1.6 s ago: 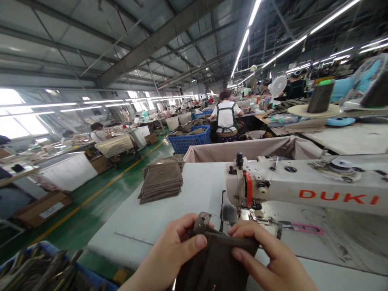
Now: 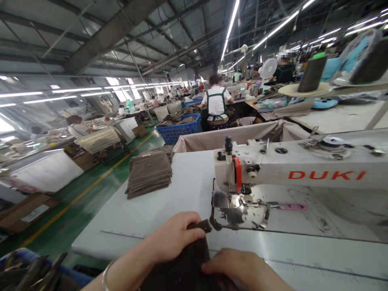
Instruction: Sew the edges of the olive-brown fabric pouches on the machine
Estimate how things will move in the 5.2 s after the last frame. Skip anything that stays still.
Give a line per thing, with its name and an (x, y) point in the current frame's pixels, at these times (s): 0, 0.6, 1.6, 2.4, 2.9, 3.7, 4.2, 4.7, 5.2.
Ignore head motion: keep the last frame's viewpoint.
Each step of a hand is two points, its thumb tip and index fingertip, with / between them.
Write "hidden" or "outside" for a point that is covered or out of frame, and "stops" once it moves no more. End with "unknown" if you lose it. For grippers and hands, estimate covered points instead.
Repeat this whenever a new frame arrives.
olive-brown fabric pouch: (185, 263) (204, 211) (205, 210) (207, 210) (207, 208) (208, 202) (208, 202) (207, 196) (206, 187)
left hand: (206, 232)/(201, 235) (226, 203)/(230, 200) (227, 207)/(234, 206) (228, 235)/(236, 218) (225, 223)/(238, 215) (231, 226)/(239, 223) (234, 227)/(240, 225) (230, 218)/(236, 219) (227, 202)/(232, 204)
right hand: (222, 279)/(204, 271) (241, 224)/(230, 218) (239, 229)/(230, 223) (269, 218)/(252, 212) (244, 239)/(235, 237) (248, 235)/(238, 233) (249, 232)/(240, 232) (245, 227)/(235, 224) (243, 221)/(233, 212)

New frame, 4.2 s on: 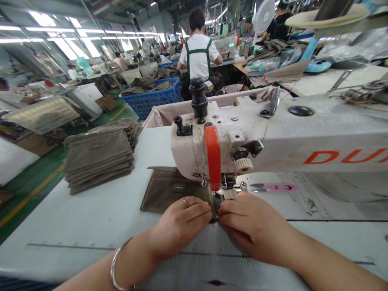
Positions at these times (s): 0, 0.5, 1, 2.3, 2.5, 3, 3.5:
olive-brown fabric pouch: (178, 193) (177, 184) (178, 172) (177, 230) (182, 236) (183, 236) (183, 242)
left hand: (210, 223)/(217, 218) (205, 211)/(213, 210) (204, 189)/(209, 191) (172, 205)/(169, 200) (166, 220)/(182, 227) (182, 286)/(191, 251) outside/(216, 286)
right hand: (228, 225)/(217, 226) (224, 219)/(212, 215) (221, 210)/(211, 200) (219, 213)/(210, 210) (216, 214)/(214, 216) (221, 285)/(211, 284) outside

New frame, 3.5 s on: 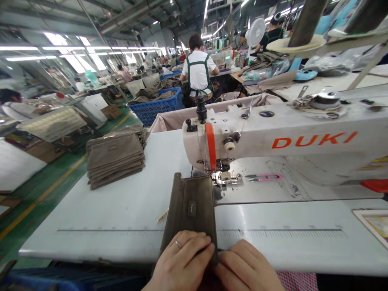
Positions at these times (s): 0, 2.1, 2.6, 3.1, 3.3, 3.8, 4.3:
olive-brown fabric pouch: (190, 220) hidden (194, 208) (194, 194) (194, 188) (192, 175) (188, 162)

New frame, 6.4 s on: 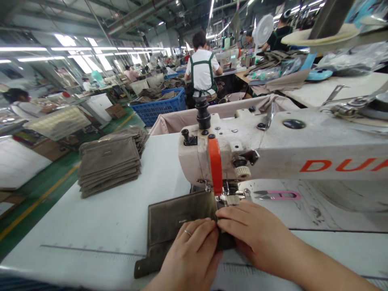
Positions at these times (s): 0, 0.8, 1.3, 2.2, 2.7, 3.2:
olive-brown fabric pouch: (181, 228) (183, 200) (185, 186) (182, 194) (181, 186) (181, 185)
left hand: (217, 252)/(222, 232) (211, 218)/(218, 206) (201, 205)/(209, 196) (213, 212)/(215, 210) (212, 199)/(214, 199) (212, 198)/(214, 199)
right hand: (233, 231)/(217, 228) (231, 217)/(219, 209) (234, 203)/(230, 203) (224, 214)/(215, 210) (225, 202)/(216, 201) (224, 202)/(216, 199)

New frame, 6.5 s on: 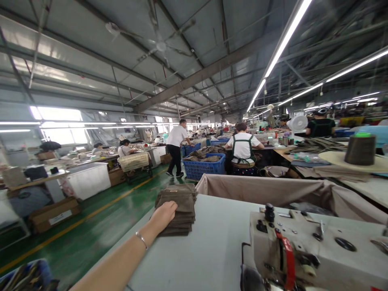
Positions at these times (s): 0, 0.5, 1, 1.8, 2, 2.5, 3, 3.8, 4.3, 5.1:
olive-brown fabric pouch: (176, 202) (200, 273) outside outside outside outside (229, 283) (241, 290) (241, 289) outside
left hand: (180, 212)/(181, 205) outside outside outside outside outside (254, 265)/(253, 256) outside outside outside

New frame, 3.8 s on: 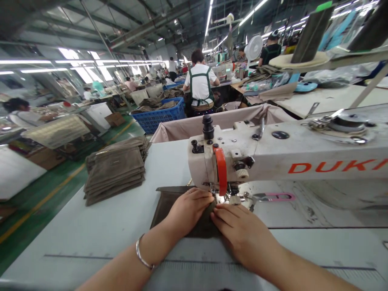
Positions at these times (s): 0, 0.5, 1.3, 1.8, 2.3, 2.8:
olive-brown fabric pouch: (185, 212) (185, 212) (187, 213) (188, 213) (185, 208) (186, 201)
left hand: (210, 206)/(217, 201) (210, 205)/(217, 201) (214, 242)/(219, 211) (205, 216)/(216, 206) (213, 227)/(225, 217) (214, 227)/(222, 222)
right hand: (223, 229)/(211, 217) (223, 230)/(210, 217) (255, 227)/(226, 217) (232, 231)/(224, 226) (227, 248)/(219, 245) (237, 234)/(224, 231)

